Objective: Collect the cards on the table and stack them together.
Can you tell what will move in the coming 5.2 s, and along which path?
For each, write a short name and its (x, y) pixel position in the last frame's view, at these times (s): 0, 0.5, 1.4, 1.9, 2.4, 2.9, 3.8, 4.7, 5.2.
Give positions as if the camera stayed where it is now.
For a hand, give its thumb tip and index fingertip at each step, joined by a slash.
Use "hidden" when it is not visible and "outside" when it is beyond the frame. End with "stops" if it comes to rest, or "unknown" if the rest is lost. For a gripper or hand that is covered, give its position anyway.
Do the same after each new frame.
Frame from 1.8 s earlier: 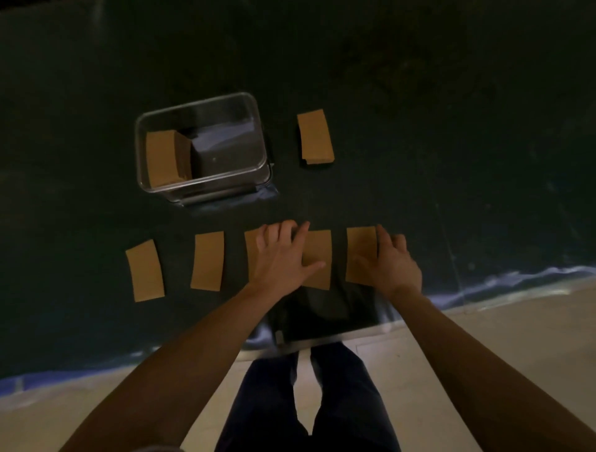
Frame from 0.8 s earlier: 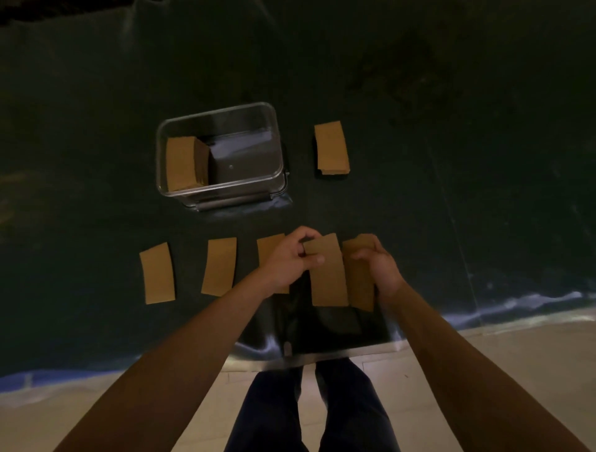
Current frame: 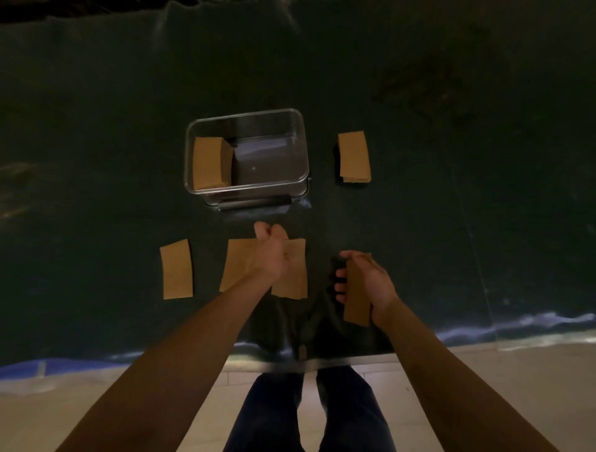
brown cardboard card: (358, 291) (343, 294) (301, 296) (283, 280) (283, 265) (313, 258) (233, 258) (240, 254) (229, 256)
brown cardboard card: (292, 268) (249, 271) hidden hidden hidden hidden hidden hidden hidden
brown cardboard card: (237, 264) (235, 272) (276, 273) hidden hidden hidden hidden hidden hidden
brown cardboard card: (177, 269) (177, 269) (177, 269) (177, 269) (177, 269) (177, 269) (177, 269) (207, 256) hidden
left hand: (285, 254)/(285, 240) (235, 260)/(236, 228) (275, 259)/(279, 241) (280, 264)/(289, 233) (284, 311)/(296, 210) (320, 310)/(340, 209) (236, 297)/(228, 212) (199, 228)/(201, 225) (216, 225)/(216, 222)
right hand: (353, 256)/(338, 258) (335, 259)/(323, 261) (287, 234)/(266, 251) (281, 223)/(260, 249) (298, 206)/(266, 231) (335, 194)/(290, 225) (248, 211)/(223, 234) (235, 209)/(213, 238) (233, 211)/(211, 237)

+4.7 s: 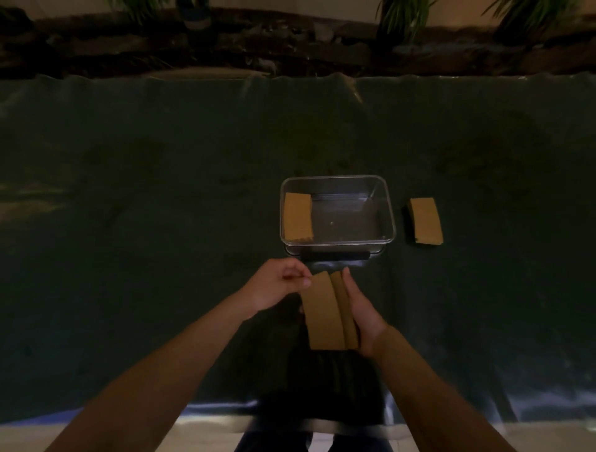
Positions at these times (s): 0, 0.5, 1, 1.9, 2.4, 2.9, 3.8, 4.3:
brown cardboard card: (345, 310) (337, 312) (344, 311) (451, 280) (500, 253) (449, 227) (428, 220) (423, 222)
left hand: (309, 282)/(311, 279) (327, 281)/(327, 278) (344, 351)/(368, 264) (463, 319)/(476, 230) (493, 236)/(486, 239) (444, 206)/(430, 206) (415, 214)/(408, 213) (415, 214)/(402, 213)
right hand: (343, 267)/(312, 291) (343, 269)/(312, 290) (358, 256)/(323, 272) (460, 234)/(420, 248) (520, 211)/(466, 240) (461, 220)/(453, 220) (438, 215)/(438, 216) (431, 219)/(431, 221)

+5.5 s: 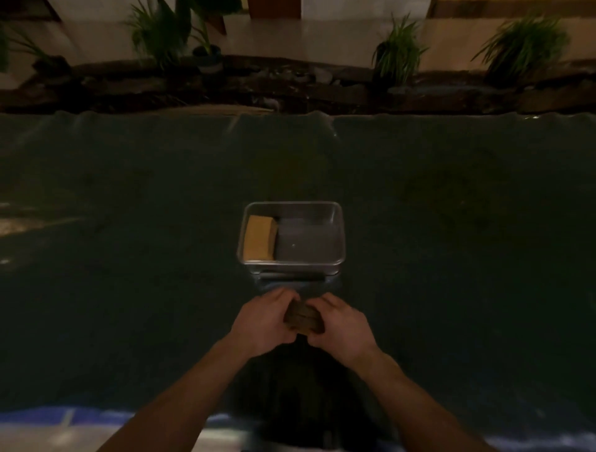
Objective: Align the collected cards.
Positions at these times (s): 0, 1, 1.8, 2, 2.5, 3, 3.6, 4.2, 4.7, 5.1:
brown cardboard card: (304, 318) (252, 339) (251, 338) (251, 339) (255, 341) (258, 339) (261, 337) (249, 346) (244, 347) (246, 356)
left hand: (295, 335)/(299, 303) (244, 356)/(248, 323) (209, 326)/(220, 312) (202, 323)/(207, 309) (245, 358)/(254, 324) (244, 358)/(252, 325) (243, 353)/(250, 322) (229, 359)/(231, 334) (224, 359)/(227, 332) (223, 368)/(228, 340)
right hand: (307, 336)/(303, 304) (252, 358)/(264, 327) (254, 355)/(268, 328) (253, 355)/(267, 328) (252, 358)/(265, 324) (270, 343)/(292, 323) (262, 359)/(276, 321) (258, 363)/(268, 336) (256, 363)/(265, 337) (256, 370)/(265, 345)

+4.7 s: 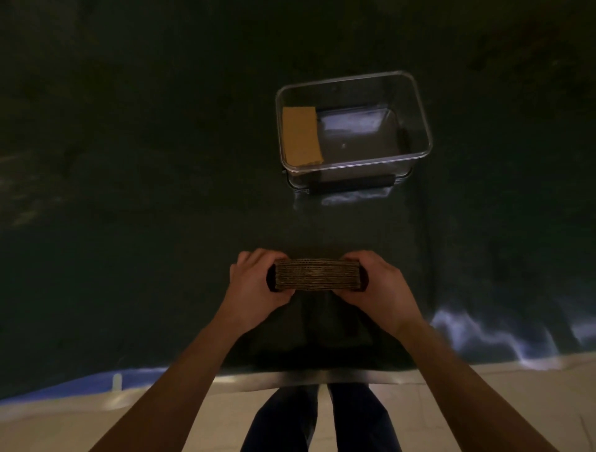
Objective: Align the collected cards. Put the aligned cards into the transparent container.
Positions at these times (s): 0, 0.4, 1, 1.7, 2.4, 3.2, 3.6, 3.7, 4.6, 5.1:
brown cardboard card: (318, 275) (318, 285) (315, 241) (455, 182) (555, 58) (493, 39) (481, 44) (478, 52) outside (455, 6)
left hand: (294, 292)/(291, 261) (292, 302)/(289, 270) (294, 231)/(295, 226) (447, 136)/(432, 135) outside (490, 122)/outside outside outside (356, 6)/(397, 2) outside
right hand: (337, 291)/(342, 260) (336, 299)/(340, 270) (310, 287)/(318, 279) (533, 112)/(406, 131) outside/(500, 13) outside/(427, 20) (465, 2)/(429, 30) (461, 4)/(426, 33) outside (415, 34)/outside

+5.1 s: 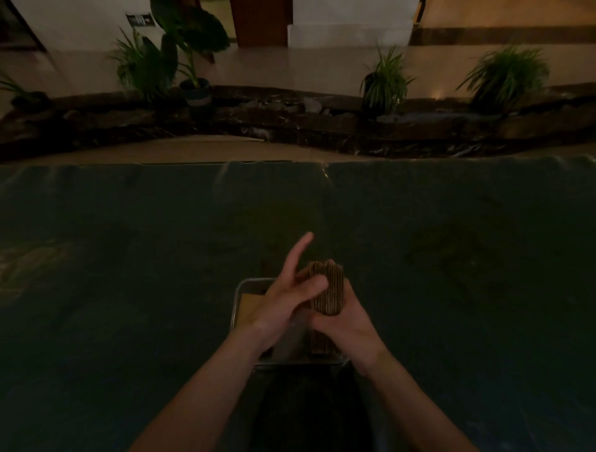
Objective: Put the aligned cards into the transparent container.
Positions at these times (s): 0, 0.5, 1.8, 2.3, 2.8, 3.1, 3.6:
brown cardboard card: (326, 303) (323, 316) (327, 303) (319, 308) (329, 318) stops
left hand: (332, 281)/(319, 237) (340, 301)/(337, 271) (322, 287)/(316, 283) (313, 300)/(307, 297) (321, 313)/(310, 306) (322, 314)/(318, 313) (319, 315)/(321, 318)
right hand: (300, 317)/(314, 273) (299, 336)/(312, 284) (329, 300)/(334, 293) (355, 293)/(355, 287) (348, 307)/(345, 308) stops

